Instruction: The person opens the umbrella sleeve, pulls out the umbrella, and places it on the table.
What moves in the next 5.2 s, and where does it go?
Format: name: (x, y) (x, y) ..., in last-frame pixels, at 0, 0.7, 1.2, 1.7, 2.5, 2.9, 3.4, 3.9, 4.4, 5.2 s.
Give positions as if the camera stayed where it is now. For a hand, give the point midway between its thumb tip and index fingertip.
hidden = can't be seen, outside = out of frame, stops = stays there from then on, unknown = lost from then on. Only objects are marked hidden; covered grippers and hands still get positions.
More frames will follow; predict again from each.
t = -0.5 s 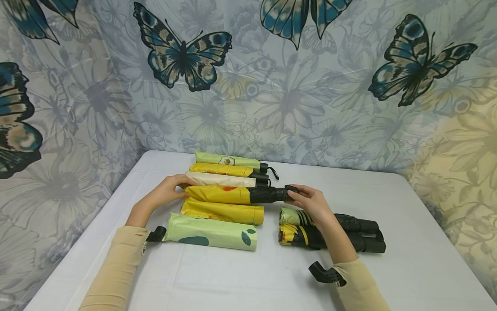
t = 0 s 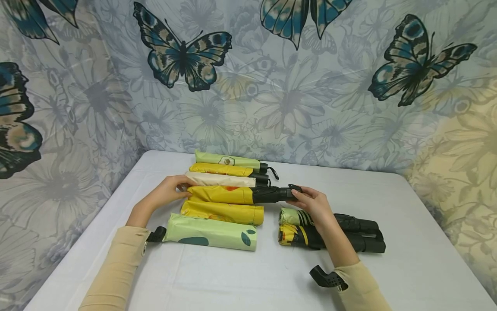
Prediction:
black and green folded umbrella: (272, 194) (275, 194) (278, 194) (281, 195) (292, 196) (297, 197) (308, 197) (323, 200) (323, 203) (323, 206)
right hand: (300, 189) (309, 187) (313, 187) (316, 189) (344, 188) (348, 188) (358, 189) (372, 192) (368, 196) (368, 202)

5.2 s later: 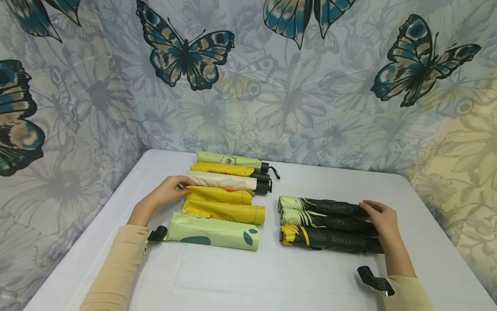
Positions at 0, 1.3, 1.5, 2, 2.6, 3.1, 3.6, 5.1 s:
left hand: (199, 190) (204, 191) (204, 185) (204, 173) (205, 178) stops
right hand: (370, 203) (370, 205) (370, 204) (370, 205) (370, 205) (376, 199) (350, 182) (274, 181)

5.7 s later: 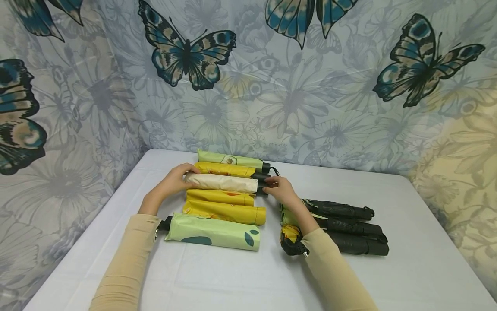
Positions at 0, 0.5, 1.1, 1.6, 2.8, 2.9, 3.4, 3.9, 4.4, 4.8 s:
right hand: (270, 185) (270, 188) (268, 190) (267, 193) (274, 181) (274, 181) (275, 181) (279, 180) (286, 181) (292, 181)

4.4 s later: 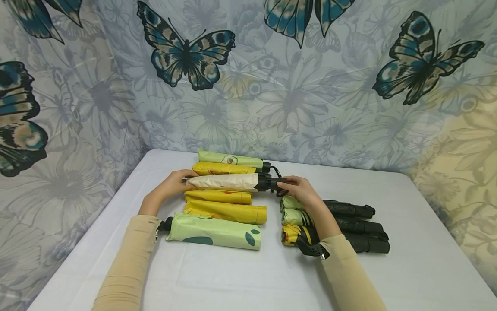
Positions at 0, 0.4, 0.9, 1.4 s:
black and green folded umbrella: (269, 182) (272, 182) (278, 183) (282, 183)
right hand: (286, 180) (292, 180) (306, 179) (317, 178)

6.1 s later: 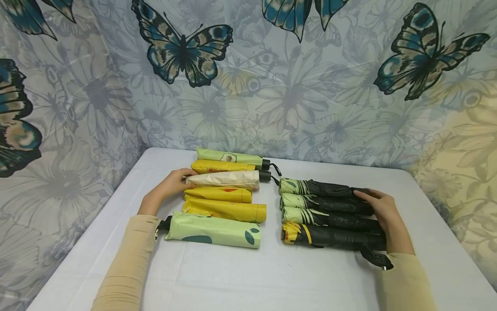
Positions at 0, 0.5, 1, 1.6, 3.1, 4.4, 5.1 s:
left hand: (203, 181) (203, 181) (204, 179) (205, 168) (213, 166) stops

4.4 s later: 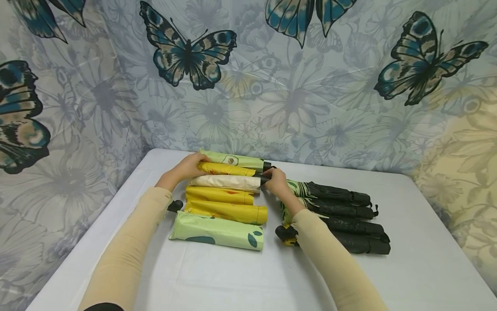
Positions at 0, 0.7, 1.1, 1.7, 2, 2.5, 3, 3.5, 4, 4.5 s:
black and yellow folded umbrella: (261, 175) (264, 172) (264, 171) (268, 171) (271, 170) (275, 170) (278, 170) (280, 170) (286, 172) (290, 170)
right hand: (269, 180) (271, 173) (278, 169) (287, 167) (294, 165) (300, 163) (307, 162) (311, 162) (324, 163) (331, 160)

